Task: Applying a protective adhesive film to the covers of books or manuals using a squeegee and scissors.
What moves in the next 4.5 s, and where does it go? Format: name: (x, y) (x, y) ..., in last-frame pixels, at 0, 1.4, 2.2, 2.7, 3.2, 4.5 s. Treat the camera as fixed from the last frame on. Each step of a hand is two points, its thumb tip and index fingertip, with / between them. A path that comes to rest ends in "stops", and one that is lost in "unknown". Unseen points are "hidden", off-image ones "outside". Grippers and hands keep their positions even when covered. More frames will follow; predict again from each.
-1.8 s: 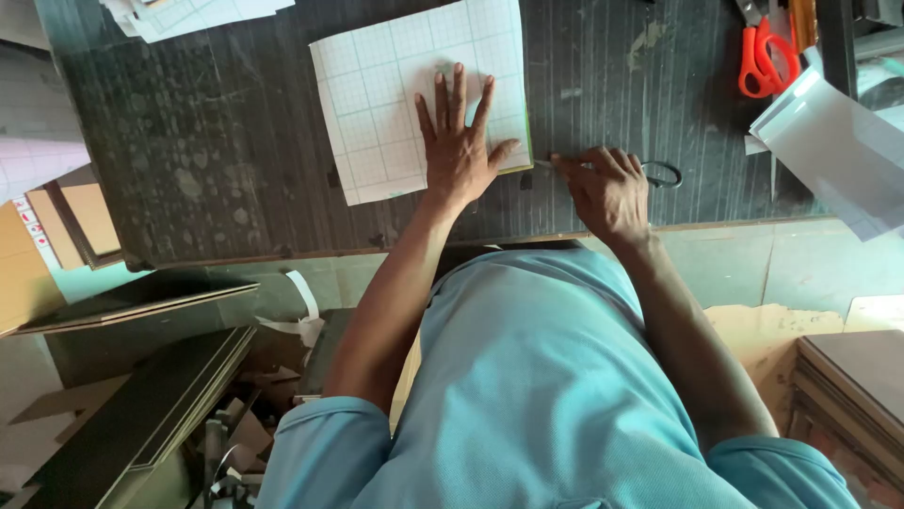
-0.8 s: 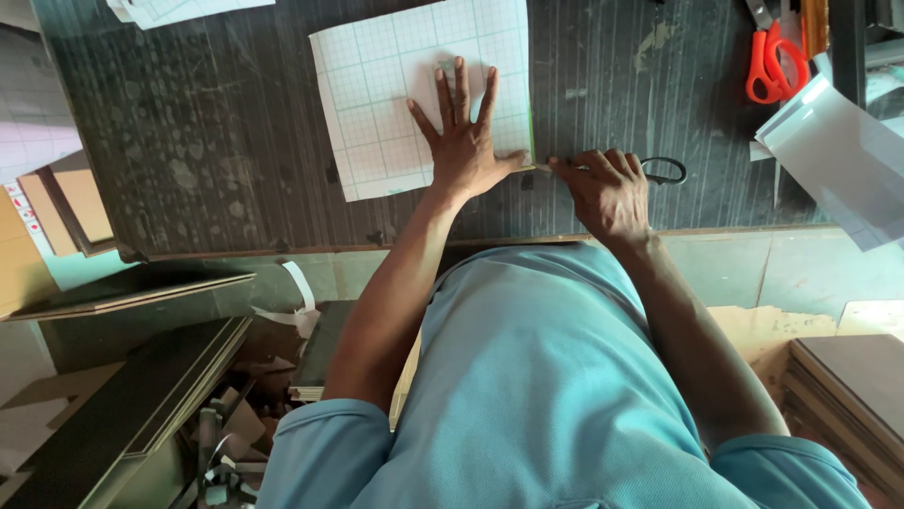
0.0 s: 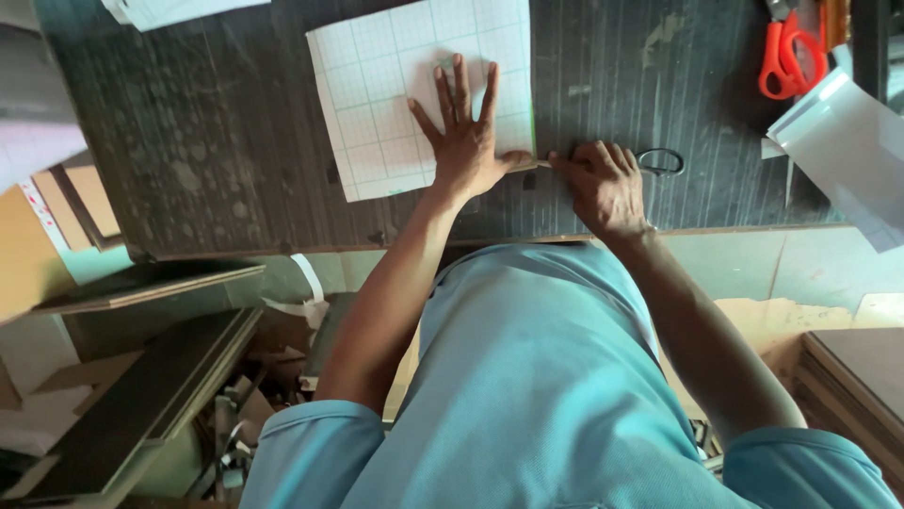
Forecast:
black-handled scissor blade: (619, 163) (645, 178) (635, 83) (623, 39) (631, 180) (689, 136)
grid-backed adhesive film sheet: (421, 96) (441, 92) (439, 105) (433, 111) (426, 103) (435, 105)
left hand: (532, 162)/(491, 68) (538, 165)/(532, 157) (517, 147)/(520, 131) (508, 119)/(505, 53) (513, 16)/(499, 22) (518, 17)/(505, 30)
right hand: (576, 169)/(553, 157) (569, 164)/(557, 147) (552, 50)/(547, 34) (529, 15)/(537, 15) (535, 192)/(553, 192) (527, 163)/(530, 115)

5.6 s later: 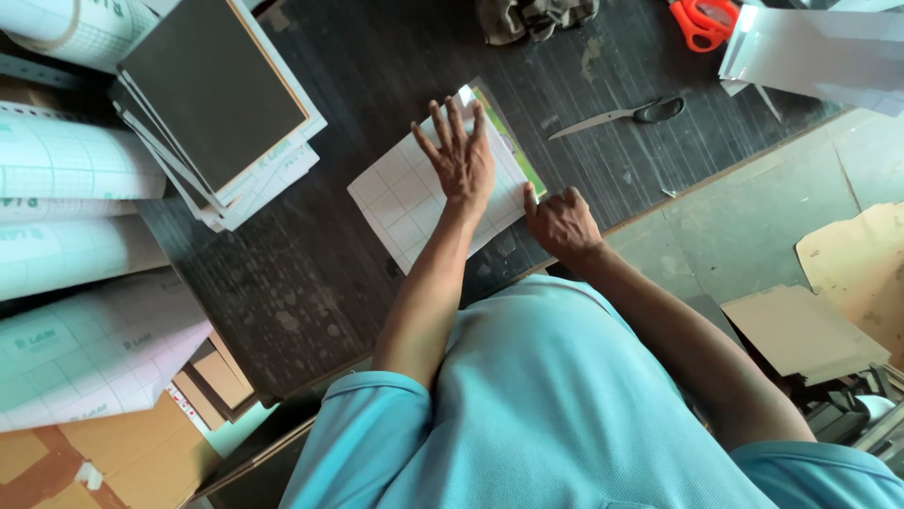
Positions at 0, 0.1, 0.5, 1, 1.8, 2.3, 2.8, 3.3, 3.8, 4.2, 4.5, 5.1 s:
grid-backed adhesive film sheet: (444, 184) (450, 186) (466, 197) (403, 258) (455, 199) (468, 179) stops
left hand: (485, 143)/(476, 100) (482, 141)/(475, 98) (496, 159)/(485, 121) (471, 244)/(468, 235) (476, 122)/(470, 121) (487, 109)/(479, 110) (488, 108)/(480, 110) (487, 106)/(477, 107) (490, 105)/(477, 103) (536, 206)/(537, 185) (524, 192)/(539, 156) (494, 136)/(487, 96)
right hand: (546, 215)/(530, 186) (550, 220)/(536, 194) (552, 213)/(558, 212) (469, 250)/(475, 218) (549, 216)/(559, 223) (562, 200)/(568, 213) (564, 200)/(568, 208) (564, 200)/(590, 190) (569, 233)/(566, 193) (565, 237)/(562, 197) (572, 238)/(563, 201) (576, 236)/(566, 201)

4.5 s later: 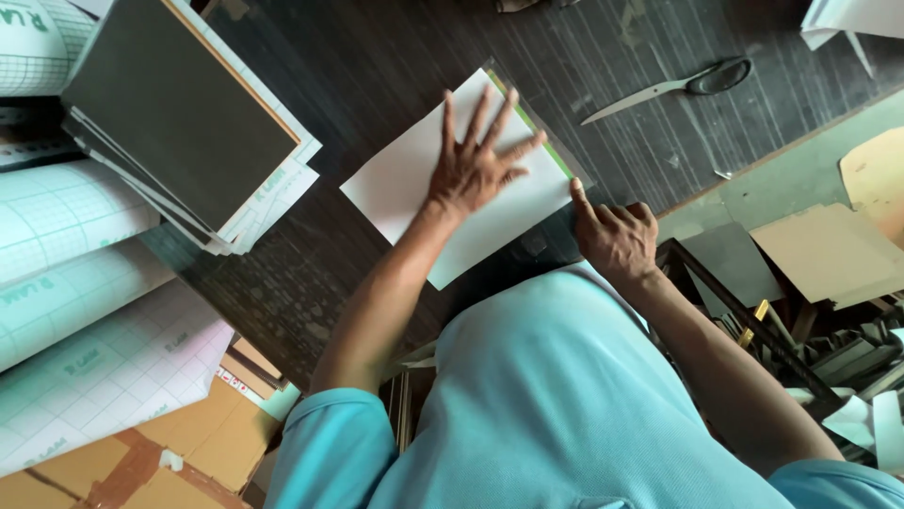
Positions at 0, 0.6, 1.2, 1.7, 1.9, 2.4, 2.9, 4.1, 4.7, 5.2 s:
grid-backed adhesive film sheet: (463, 175) (470, 170) (467, 152) (455, 181) (437, 211) (388, 228) (298, 163) (272, 166) stops
green picture board with dark back: (531, 124) (531, 124) (506, 127) (486, 161) (458, 191) (393, 243) (210, 175) (208, 81) stops
left hand: (530, 173)/(546, 131) (494, 106)/(481, 64) (437, 222)/(427, 230) (421, 254)/(424, 257) (407, 284)/(412, 281) (368, 320)/(369, 304) (237, 216)/(230, 189) outside outside unknown
right hand: (586, 218)/(575, 181) (589, 218)/(578, 182) (580, 179)/(565, 158) (567, 195)/(552, 185) (545, 222)/(527, 208) (549, 213)/(528, 196) (553, 221)/(535, 201) outside outside outside

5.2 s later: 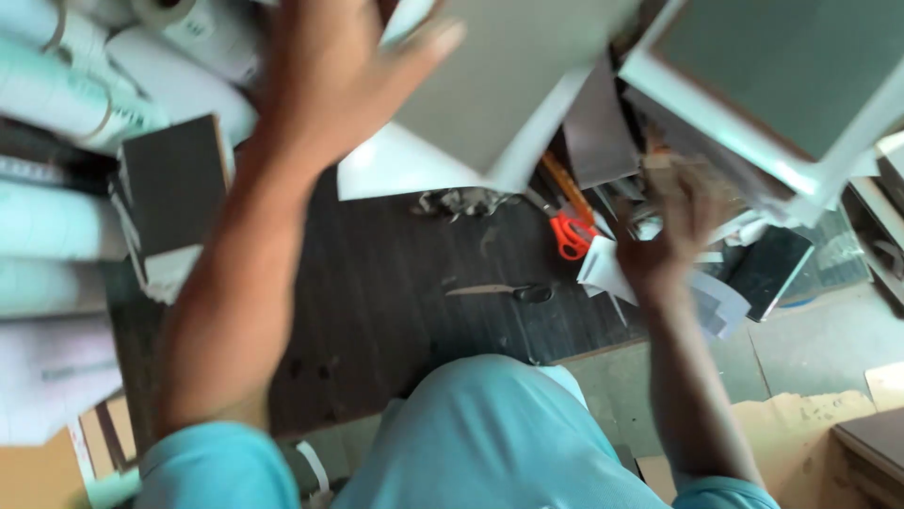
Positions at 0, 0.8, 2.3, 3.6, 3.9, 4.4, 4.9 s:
grid-backed adhesive film sheet: (403, 163) (317, 340) (347, 319) (283, 327) (334, 285) (345, 273) (345, 272)
green picture board with dark back: (494, 71) (267, 332) (322, 253) (364, 279) (414, 284) stops
camouflage cloth: (463, 202) (397, 190) (321, 312) (425, 180) stops
white film offcut strips: (692, 294) (692, 294) (692, 294) (692, 294) (692, 294) (632, 272) (695, 277)
left hand: (448, 34)/(421, 3) (340, 397)/(326, 384) (318, 379)/(311, 388) (274, 406)/(278, 409) (318, 361)/(315, 362) (322, 348)/(315, 344) (315, 344)/(313, 341)
right hand: (628, 204)/(650, 168) (392, 213)/(386, 188) (334, 327)/(327, 316) (448, 200)/(447, 164) (520, 248)/(521, 232) (644, 305)/(680, 246) (688, 300)/(709, 285)

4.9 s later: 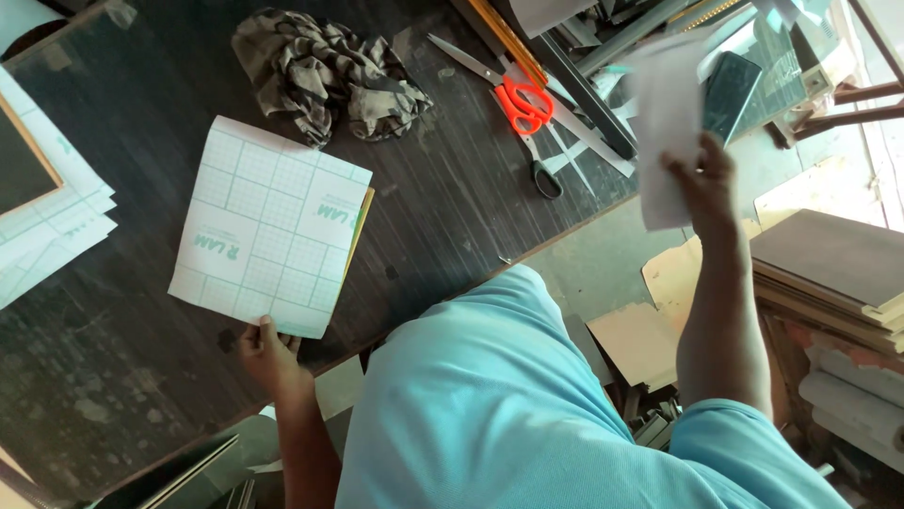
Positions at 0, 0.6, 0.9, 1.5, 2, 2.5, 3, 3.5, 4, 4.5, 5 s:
grid-backed adhesive film sheet: (271, 226) (276, 225) (276, 226) (278, 229) (275, 226) (262, 233) (268, 233) (273, 234) (278, 246) (294, 256) (290, 261)
green picture board with dark back: (360, 226) (366, 229) (366, 230) (369, 231) (369, 227) (355, 230) (361, 232) (365, 230) (369, 251) hidden hidden
camouflage cloth: (331, 79) (331, 79) (331, 79) (331, 79) (331, 79) (331, 79) (331, 79) (331, 79) (320, 85) (342, 95) (343, 41)
white film offcut strips: (668, 130) (673, 87) (673, 87) (673, 87) (610, 99) (720, 102) (684, 57) (706, 48) stops
left hand: (265, 319)/(260, 316) (254, 317)/(260, 317) (253, 317)/(260, 319) (250, 317)/(258, 322) (249, 312)/(261, 314) (236, 319)/(248, 322) (240, 319)/(254, 320) (267, 318)/(266, 321) (269, 328)/(268, 323) (261, 326)/(254, 329) (257, 332)/(249, 334)
right hand: (663, 157)/(678, 136) (705, 128)/(767, 131) (684, 129)/(738, 129) (682, 142)/(750, 120) (656, 121)/(663, 109) (707, 135)/(724, 151) (656, 77)/(688, 86) (439, 138)/(443, 127) (331, 199)/(333, 157) (363, 186)/(358, 143) (490, 148)/(495, 108)

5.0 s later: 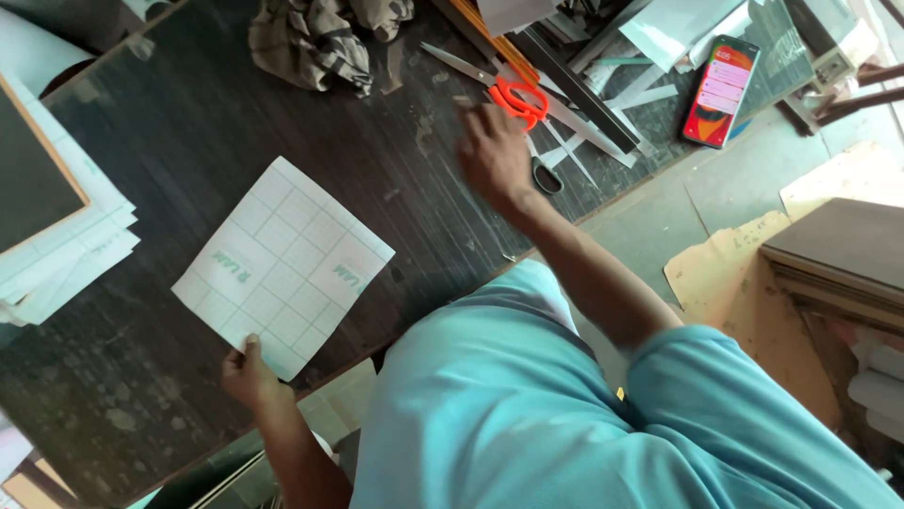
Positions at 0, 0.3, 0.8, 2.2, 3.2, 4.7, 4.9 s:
black-handled scissor blade: (538, 161) hidden hidden (276, 280) (331, 246) (341, 268) (338, 260)
grid-backed adhesive film sheet: (284, 269) (292, 253) (296, 253) (256, 272) (262, 267) (254, 273) (254, 275)
orange-handled scissors: (506, 92) (506, 92) (476, 114) (454, 109) stops
left hand: (253, 338)/(247, 341) (258, 324)/(250, 329) (261, 321)/(255, 327) (351, 253)/(299, 232) (379, 239)/(284, 211) (367, 247)/(356, 249) (372, 250)/(358, 250)
right hand: (463, 146)/(464, 106) (517, 150)/(515, 129) (487, 140)/(495, 108) (392, 228)/(366, 213) (400, 231)/(378, 233) (387, 237)/(377, 234) (385, 241)/(369, 240)

